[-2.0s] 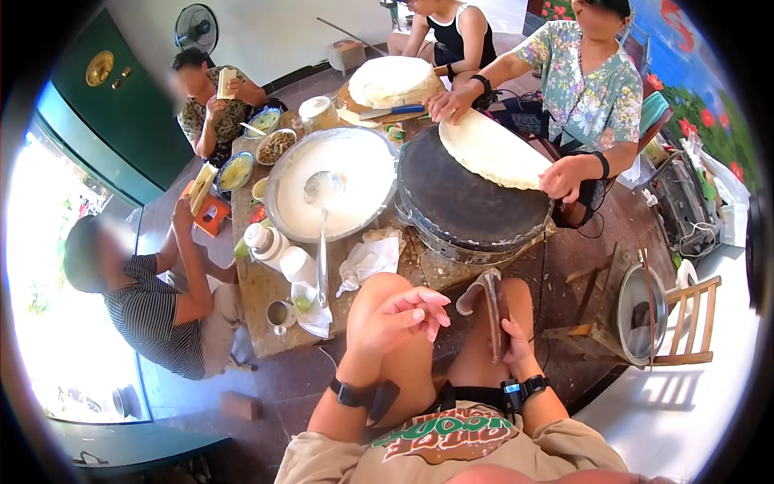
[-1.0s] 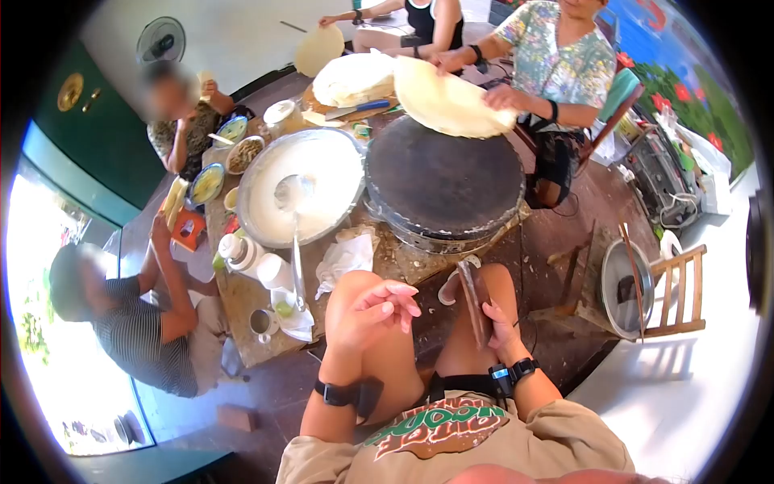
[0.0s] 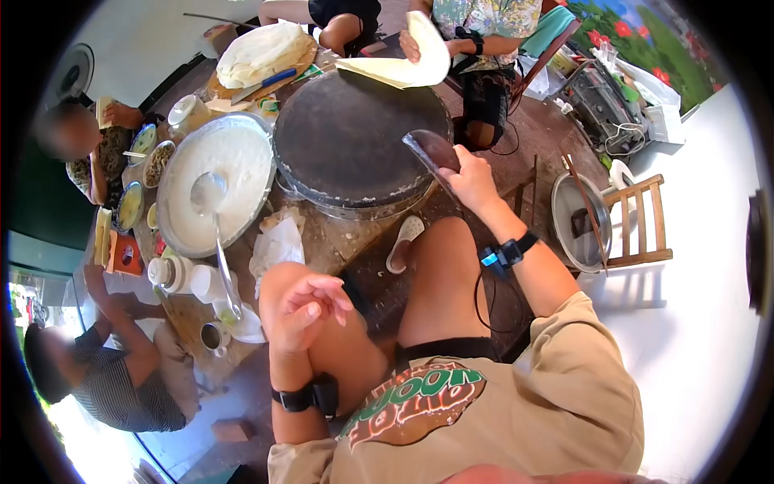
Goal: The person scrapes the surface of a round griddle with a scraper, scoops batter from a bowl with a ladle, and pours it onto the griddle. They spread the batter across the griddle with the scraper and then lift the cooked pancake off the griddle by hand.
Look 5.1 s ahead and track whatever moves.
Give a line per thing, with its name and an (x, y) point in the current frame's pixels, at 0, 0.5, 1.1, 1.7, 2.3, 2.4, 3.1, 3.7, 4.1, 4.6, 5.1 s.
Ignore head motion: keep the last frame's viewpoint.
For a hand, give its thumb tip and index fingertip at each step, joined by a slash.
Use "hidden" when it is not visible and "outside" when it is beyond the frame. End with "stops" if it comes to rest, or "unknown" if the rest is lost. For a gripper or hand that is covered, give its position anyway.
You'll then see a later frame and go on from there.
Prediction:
dark brown flat scraper: (433, 157) (335, 187) (346, 182) (431, 197) (439, 137) (451, 157) (454, 216) (452, 229) (447, 227) (438, 223) (432, 226)
long-handled metal ladle: (218, 232) (218, 232) (218, 232) (218, 232) (219, 238) (220, 237) (135, 181) (196, 213) (218, 226) (215, 239) (214, 239)
left hand: (309, 309)/(335, 284) (284, 332)/(307, 304) (289, 326)/(310, 300) (220, 303)/(204, 294) (228, 276)/(236, 287) (224, 268)/(236, 272) (155, 262)/(147, 261) (200, 282)/(190, 272) (220, 258)/(221, 269) (207, 258)/(219, 261) (209, 266)/(216, 267)
right hand: (443, 169)/(451, 155) (346, 202)/(359, 191) (349, 182)/(354, 168) (436, 202)/(442, 188) (447, 153)/(462, 140) (458, 171)/(480, 156) (459, 230)/(464, 216) (456, 240)/(462, 227) (450, 239)/(456, 226) (445, 222)/(450, 203) (443, 227)/(442, 201)

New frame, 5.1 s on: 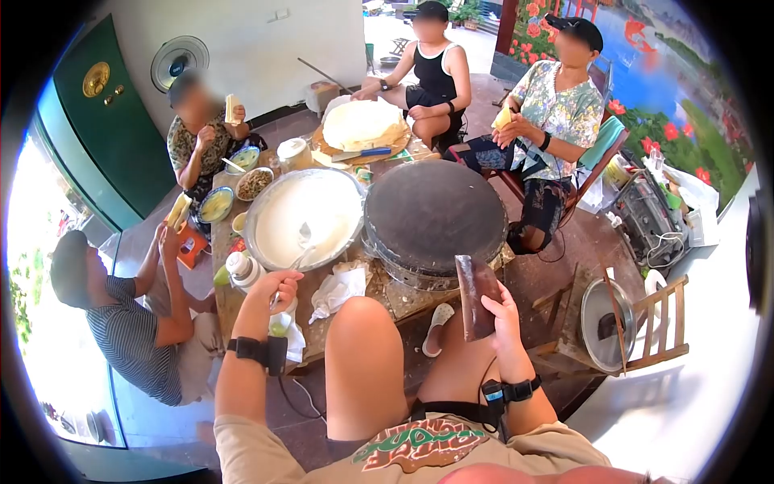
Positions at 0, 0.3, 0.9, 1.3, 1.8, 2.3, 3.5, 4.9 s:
dark brown flat scraper: (476, 295) (424, 254) (303, 213) (305, 219) (321, 215) (328, 215) (334, 174) (342, 172)
long-handled metal ladle: (299, 259) (294, 260) (286, 258) (287, 258) (288, 255) (287, 245) (267, 230) (245, 204)
left hand: (295, 273)/(299, 276) (291, 276)/(295, 277) (285, 290)/(289, 288) (286, 292)/(289, 290) (287, 287)/(289, 286) (291, 265)/(291, 267) (269, 242)/(260, 249) (213, 231)/(229, 235)
right hand: (484, 296)/(488, 278) (434, 246)/(439, 226) (305, 207)/(310, 199) (309, 215)/(316, 207) (327, 211)/(332, 210) (333, 211)/(338, 209) (343, 166)/(343, 170) (348, 164)/(348, 169)

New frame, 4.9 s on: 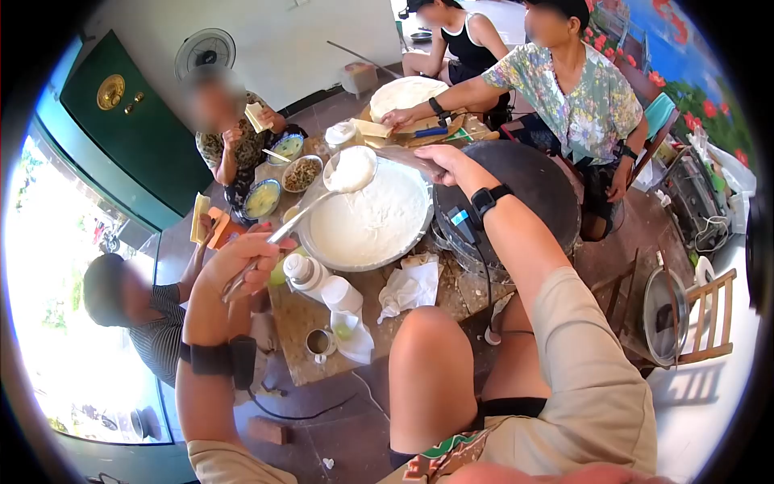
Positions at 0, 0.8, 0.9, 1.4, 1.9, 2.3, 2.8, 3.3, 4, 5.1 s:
dark brown flat scraper: (409, 160) (398, 192) (394, 194) (414, 184) (396, 186) (381, 196) (410, 195) (417, 169) (391, 195) (400, 163)
long-handled metal ladle: (307, 209) (330, 210) (330, 210) (317, 211) (336, 207) (351, 204) (324, 205) (325, 207) (326, 202) (324, 245)
left hand: (271, 245)/(291, 247) (309, 237)/(321, 238) (310, 236)/(324, 237) (309, 226)/(319, 228) (340, 218)/(341, 223) (351, 214)/(357, 218) (310, 219)/(326, 221) (291, 231)/(312, 234) (303, 225)/(324, 226) (324, 264)/(325, 269)
right hand: (415, 151)/(416, 156) (402, 184)/(404, 191) (399, 185)/(400, 193) (420, 175)/(421, 177) (402, 176)/(399, 173) (386, 187)/(381, 187) (414, 183)/(416, 172) (417, 159)/(417, 160) (395, 186)/(397, 190) (405, 150)/(406, 147)

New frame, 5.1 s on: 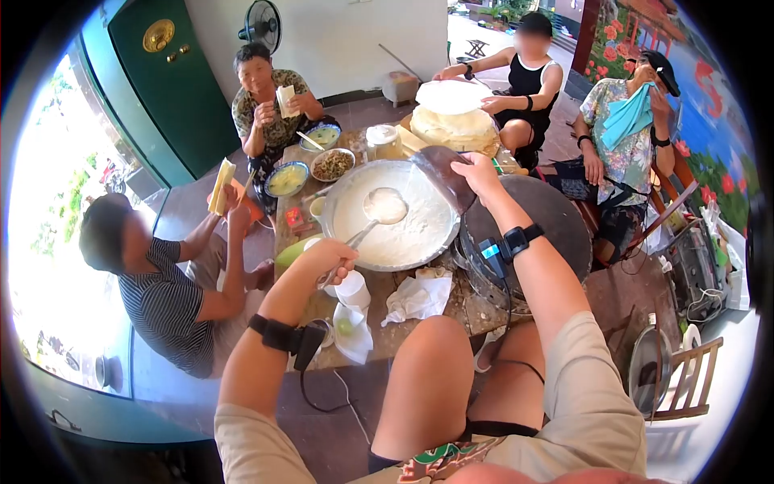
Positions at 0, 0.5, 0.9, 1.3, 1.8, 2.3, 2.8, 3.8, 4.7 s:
dark brown flat scraper: (444, 175) (437, 204) (448, 211) (488, 200) (649, 259) (544, 356) (537, 356) (525, 343) (533, 349)
long-handled metal ladle: (359, 235) (368, 234) (362, 232) (355, 239) (370, 241) (403, 250) (427, 233) (433, 250) (430, 242)
left hand: (354, 253)/(354, 258) (355, 253)/(364, 253) (351, 249)/(359, 251) (350, 253)/(354, 258) (364, 254)/(370, 256) (402, 260)/(401, 267) (431, 249)/(435, 256) (436, 250)/(440, 260) (444, 257)/(447, 264)
right hand: (452, 164)/(452, 162) (445, 196)/(452, 188) (458, 205)/(465, 192) (505, 192)/(507, 181) (664, 252)/(652, 254) (557, 349)/(545, 359) (545, 351)/(535, 353) (534, 341)/(524, 347) (540, 342)/(530, 346)

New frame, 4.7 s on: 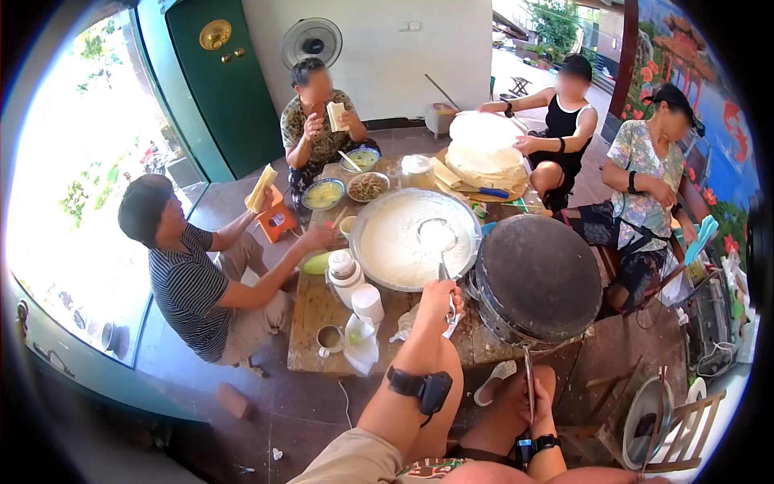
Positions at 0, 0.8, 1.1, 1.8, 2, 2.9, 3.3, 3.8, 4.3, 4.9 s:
dark brown flat scraper: (530, 384) (533, 387) (530, 386) (530, 383) (532, 386) (533, 386) (531, 387) (533, 387) (593, 361) (576, 266)
long-handled metal ladle: (441, 266) (449, 266) (450, 268) (446, 227) (455, 226) (380, 247) (369, 228) (405, 218) (518, 210) (597, 224)
left hand: (453, 281)/(454, 288) (457, 284)/(457, 288) (454, 284)/(457, 289) (427, 231)/(447, 241) (428, 228)/(451, 241) (365, 259)/(376, 263) (352, 231)/(362, 237) (380, 218)/(396, 227) (485, 206)/(499, 221) (577, 222)/(580, 234)
right hand: (538, 377)/(527, 381) (541, 382)/(530, 380) (539, 382)/(528, 380) (541, 378)/(532, 382) (546, 379)/(537, 382) (544, 379)/(535, 378) (542, 380)/(533, 379) (546, 381)/(536, 380) (607, 362)/(603, 349) (586, 263)/(591, 261)

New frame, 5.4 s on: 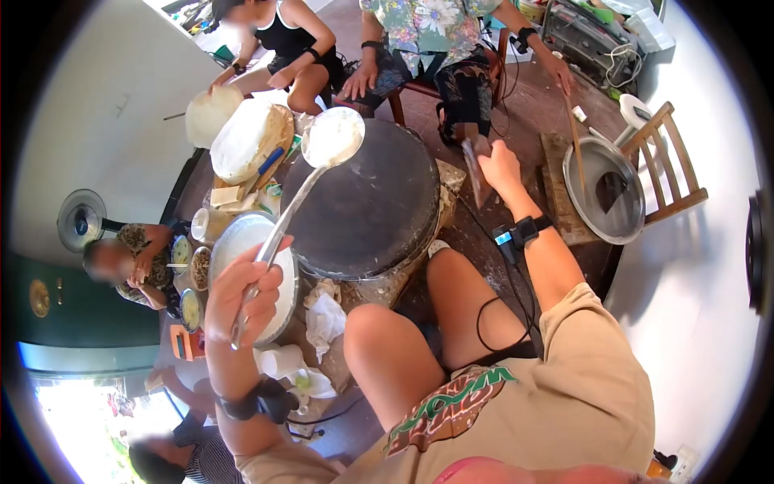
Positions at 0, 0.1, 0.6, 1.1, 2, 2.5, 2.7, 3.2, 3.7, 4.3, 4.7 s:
dark brown flat scraper: (476, 169) (491, 170) (447, 208) (432, 211) (420, 195) (414, 180) (409, 169) (396, 153) (394, 148) (355, 151) (342, 152)
long-handled metal ladle: (294, 206) (310, 215) (366, 222) (368, 215) (360, 194) (350, 177) (348, 172) (337, 164) (323, 166) (309, 173) (301, 175)
left hand: (259, 263)/(286, 242) (279, 270)/(302, 245) (339, 277)/(354, 256) (348, 270)/(357, 261) (343, 250)/(349, 241) (339, 225)/(342, 220) (338, 220)/(339, 215) (332, 208)/(333, 203) (324, 206)/(328, 202) (317, 210)/(317, 198) (313, 216)/(306, 205)
right hand: (482, 150)/(495, 142) (497, 168)/(512, 164) (457, 203)/(464, 202) (439, 207)/(455, 204) (427, 195)/(445, 194) (421, 176)/(438, 173) (413, 162)/(434, 156) (402, 147)/(423, 139) (400, 141)/(428, 130) (362, 140)/(382, 119) (349, 140)/(366, 123)

